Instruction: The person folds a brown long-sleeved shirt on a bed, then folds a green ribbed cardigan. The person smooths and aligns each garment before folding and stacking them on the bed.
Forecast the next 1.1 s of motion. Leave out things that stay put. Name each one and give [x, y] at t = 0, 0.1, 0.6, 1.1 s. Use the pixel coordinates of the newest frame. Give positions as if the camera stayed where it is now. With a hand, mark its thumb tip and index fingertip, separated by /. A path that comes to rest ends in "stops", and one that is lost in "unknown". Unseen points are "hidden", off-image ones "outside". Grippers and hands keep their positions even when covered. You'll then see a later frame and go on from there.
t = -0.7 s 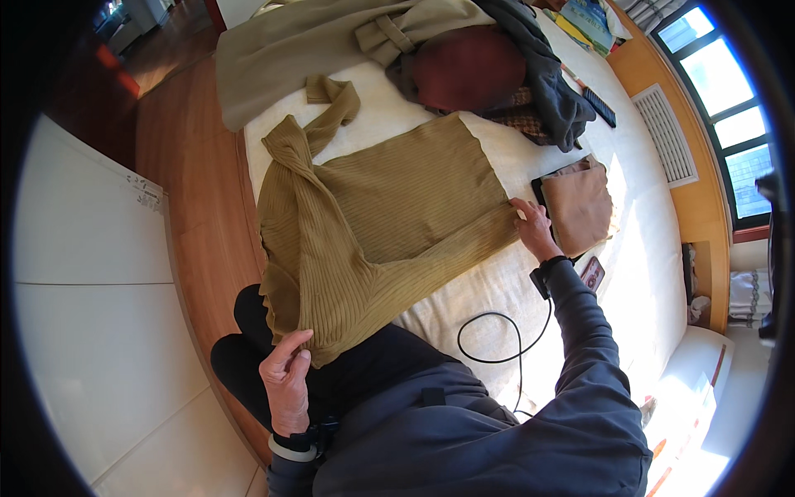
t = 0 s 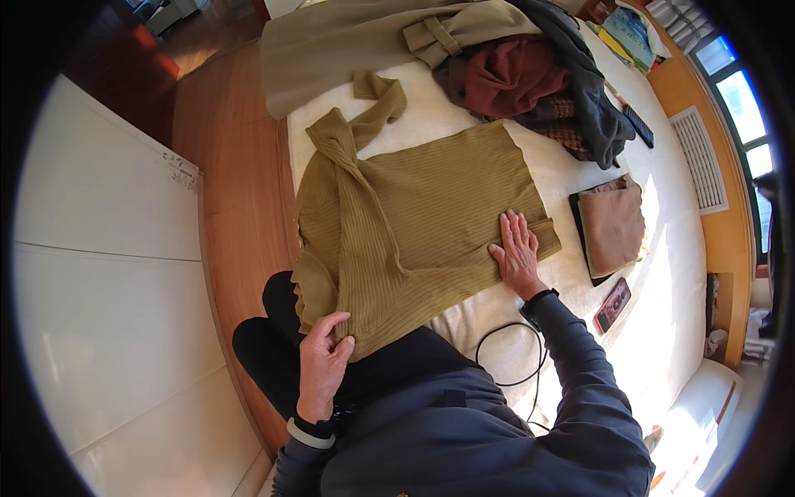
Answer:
left hand: [351, 340]/[347, 317] [353, 338]/[345, 313] [356, 331]/[362, 302] [355, 331]/[360, 302]
right hand: [493, 243]/[506, 212] [492, 243]/[505, 212] [376, 197]/[370, 177] [452, 183]/[452, 168]

